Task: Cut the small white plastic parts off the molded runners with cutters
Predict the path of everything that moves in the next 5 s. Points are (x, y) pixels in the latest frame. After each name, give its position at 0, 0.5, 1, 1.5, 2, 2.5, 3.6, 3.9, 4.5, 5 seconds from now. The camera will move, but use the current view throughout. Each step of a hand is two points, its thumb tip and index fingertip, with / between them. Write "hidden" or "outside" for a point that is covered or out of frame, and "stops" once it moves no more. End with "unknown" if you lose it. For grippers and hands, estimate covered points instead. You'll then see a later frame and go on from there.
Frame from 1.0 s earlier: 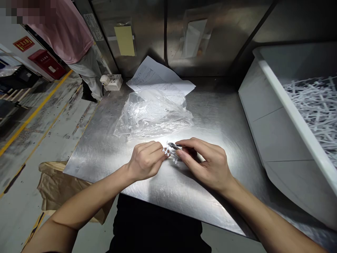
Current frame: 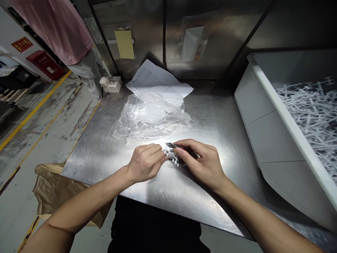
white plastic molded runner: (170, 155) (170, 152) (168, 155) (170, 155) (168, 147) (161, 143) stops
left hand: (167, 154)/(163, 160) (167, 153)/(163, 158) (167, 153)/(162, 158) (166, 152)/(162, 158) (162, 150)/(162, 154) (157, 144)/(159, 150) (159, 143)/(159, 147) stops

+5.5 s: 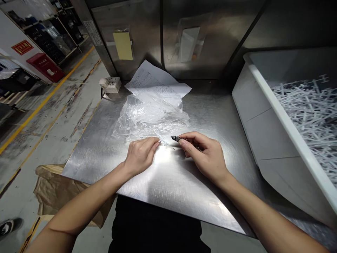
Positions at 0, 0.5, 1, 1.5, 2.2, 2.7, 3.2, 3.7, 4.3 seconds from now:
small dark metal cutters: (176, 139) (175, 142) (173, 143) (171, 143) (172, 146) (172, 146) (172, 147) (172, 142) (175, 142)
white plastic molded runner: (162, 143) (169, 149) (170, 152) (171, 151) (171, 152) (170, 152) (171, 152) (172, 151) (166, 146)
left hand: (157, 143)/(160, 144) (162, 151)/(163, 157) (163, 152)/(163, 158) (164, 153)/(164, 159) (166, 152)/(165, 157) (165, 152)/(165, 157) (166, 151)/(164, 157) (167, 152)/(166, 155) (161, 146)/(161, 154)
right hand: (179, 140)/(177, 141) (177, 143)/(175, 142) (175, 144)/(173, 142) (175, 143)/(172, 144) (174, 146)/(172, 145) (174, 147)/(172, 145) (173, 147)/(171, 146) (175, 142)/(173, 144) (177, 142)/(175, 141)

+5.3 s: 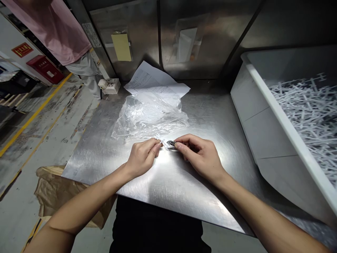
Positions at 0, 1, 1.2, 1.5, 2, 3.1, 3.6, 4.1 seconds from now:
small dark metal cutters: (172, 143) (171, 147) (171, 148) (170, 147) (169, 145) (193, 128) (187, 126) (187, 117)
white plastic molded runner: (163, 143) (162, 142) (161, 142) (161, 142) (161, 141) (62, 155) hidden hidden
left hand: (159, 144)/(159, 152) (158, 144)/(157, 152) (158, 144)/(158, 151) (158, 144)/(160, 148) (158, 143)/(161, 147) (61, 160)/(57, 158) unknown
right hand: (175, 143)/(173, 145) (174, 148)/(172, 147) (174, 148)/(171, 147) (172, 147)/(170, 147) (171, 144)/(170, 148) (194, 128)/(193, 131) (189, 127)/(188, 129) (188, 118)/(184, 119)

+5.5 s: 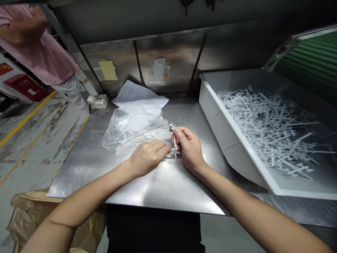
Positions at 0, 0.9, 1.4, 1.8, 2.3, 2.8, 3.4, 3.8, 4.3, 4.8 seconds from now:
small dark metal cutters: (172, 129) (163, 140) (161, 142) (161, 143) (161, 143) (160, 143) (159, 146) (159, 145) (163, 140) (161, 143)
white plastic molded runner: (174, 147) (158, 149) (161, 152) (160, 152) (160, 152) (160, 152) (161, 153) (161, 152) (155, 144) (154, 143)
left hand: (170, 150)/(169, 149) (152, 148)/(152, 155) (154, 151)/(156, 155) (154, 151)/(156, 155) (154, 151)/(154, 158) (155, 151)/(155, 155) (156, 151)/(155, 157) (158, 152)/(156, 156) (151, 145)/(152, 153) (150, 143)/(152, 149)
right hand: (173, 129)/(171, 133) (165, 141)/(164, 141) (165, 144)/(162, 143) (164, 144)/(162, 143) (163, 144)/(161, 145) (163, 143)/(161, 145) (161, 146)/(160, 148) (161, 145)/(160, 148) (165, 140)/(165, 142) (163, 143)/(163, 144)

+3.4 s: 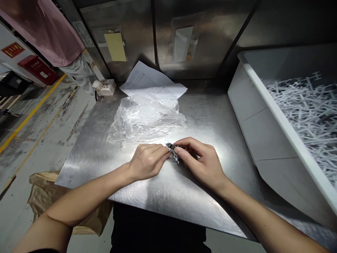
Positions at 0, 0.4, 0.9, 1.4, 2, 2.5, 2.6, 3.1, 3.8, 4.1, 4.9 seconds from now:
small dark metal cutters: (173, 147) (173, 146) (179, 140) (175, 144) (175, 143) (175, 145) (174, 146) (173, 146) (177, 140) (176, 142) (173, 144)
white plastic molded runner: (173, 154) (174, 153) (167, 144) (166, 143) (166, 142) (165, 141) (165, 142) (165, 142) (171, 149) (173, 152) (174, 153)
left hand: (169, 152)/(166, 159) (170, 153)/(167, 157) (163, 144)/(163, 153) (161, 142)/(163, 149) (162, 142)/(163, 148) (161, 142)/(162, 147) (161, 142)/(162, 146) (161, 143)/(163, 146) (166, 150)/(164, 157) (167, 152)/(165, 159) (169, 155)/(165, 162)
right hand: (175, 147)/(173, 149) (176, 146)/(174, 149) (182, 141)/(180, 143) (178, 144)/(177, 145) (177, 142)/(176, 145) (176, 146)/(175, 146) (176, 146)/(174, 147) (176, 145)/(174, 148) (179, 141)/(177, 142) (179, 142)/(177, 142) (177, 144)/(174, 144)

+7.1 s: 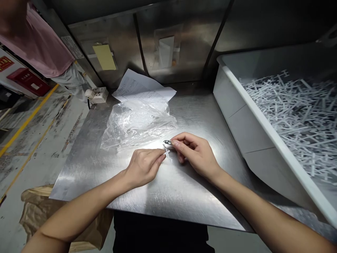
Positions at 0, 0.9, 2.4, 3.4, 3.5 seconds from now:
white plastic molded runner: (167, 152) (159, 146) (158, 145) (150, 143) (139, 139)
left hand: (163, 156)/(163, 161) (156, 148)/(156, 158) (157, 146)/(157, 155) (157, 142)/(157, 151) (152, 138)/(153, 147)

